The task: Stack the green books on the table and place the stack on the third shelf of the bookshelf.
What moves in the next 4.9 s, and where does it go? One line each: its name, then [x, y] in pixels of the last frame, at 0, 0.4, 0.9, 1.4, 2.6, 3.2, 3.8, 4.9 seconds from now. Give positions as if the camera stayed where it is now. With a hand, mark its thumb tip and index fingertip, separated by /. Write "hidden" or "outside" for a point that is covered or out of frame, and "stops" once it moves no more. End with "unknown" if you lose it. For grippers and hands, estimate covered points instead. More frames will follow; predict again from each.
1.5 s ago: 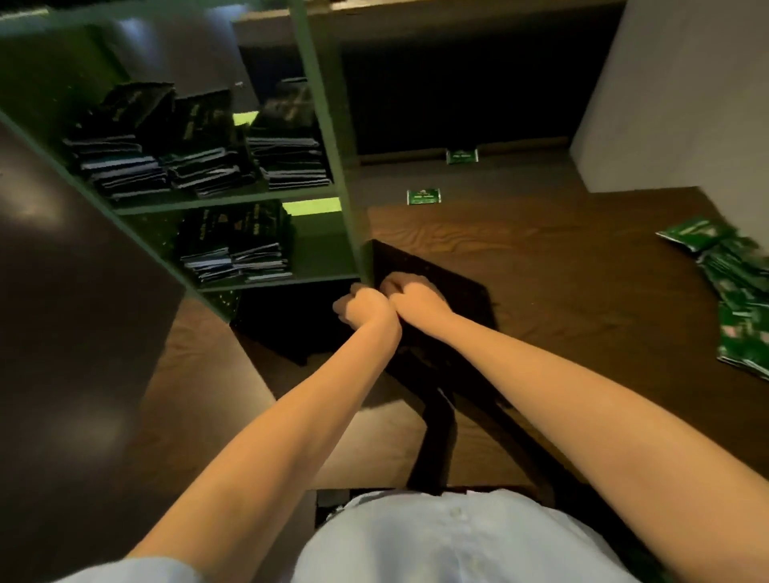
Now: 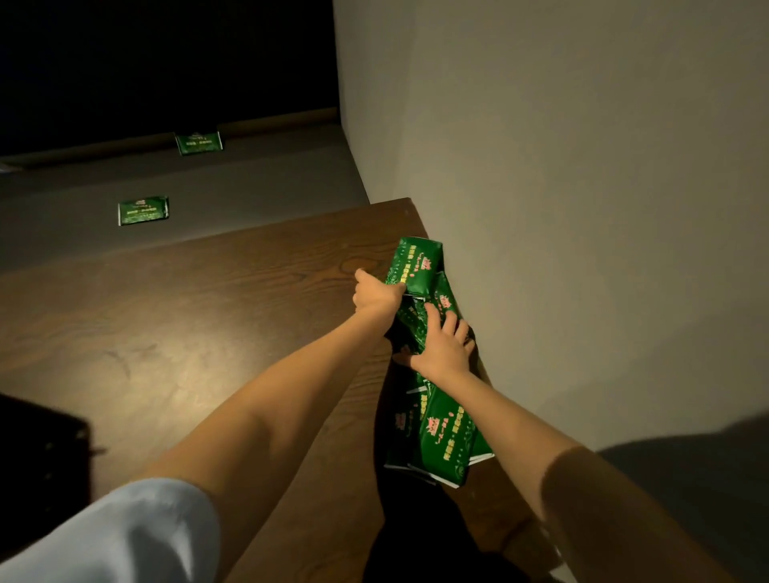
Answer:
stack of green packets: [433, 349] [422, 357] [419, 372] [428, 434] outside outside outside outside
left hand: [405, 283]/[369, 279] [404, 318]/[387, 323] [409, 332]/[354, 326] [420, 429]/[416, 409] [149, 565]/[149, 451] outside outside outside
right hand: [409, 355]/[430, 302] [412, 350]/[434, 326] [454, 364]/[446, 346] [457, 411]/[481, 394] [160, 536]/[180, 474] outside outside outside

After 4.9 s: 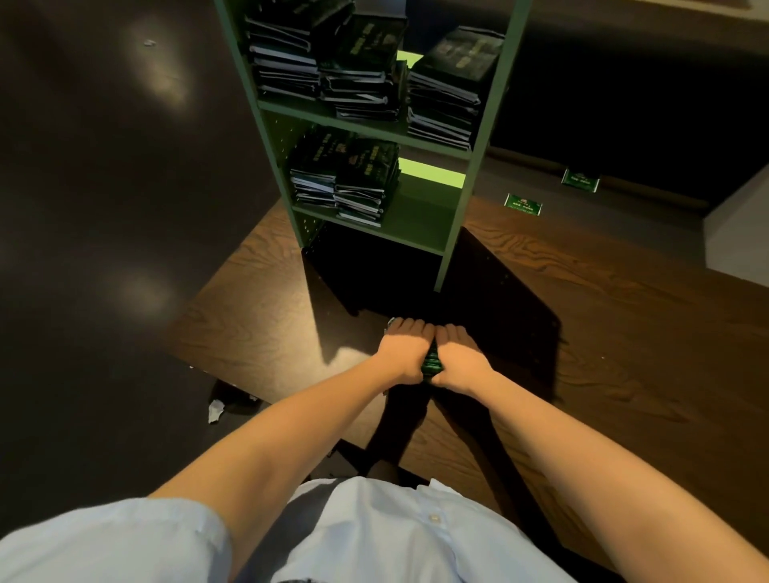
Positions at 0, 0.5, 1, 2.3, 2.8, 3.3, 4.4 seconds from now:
stack of green packets: [430, 359] [422, 345] [410, 346] [410, 254] [420, 216] [432, 201] [434, 200]
left hand: [425, 369]/[426, 331] [431, 389]/[404, 311] [421, 384]/[396, 317] [400, 260]/[406, 264] [413, 220]/[416, 223] [420, 208]/[415, 215] [410, 211]/[383, 227]
right hand: [427, 374]/[433, 325] [430, 396]/[426, 332] [403, 384]/[421, 320] [408, 243]/[408, 259] [432, 221]/[425, 235] [434, 213]/[432, 230] [445, 228]/[443, 250]

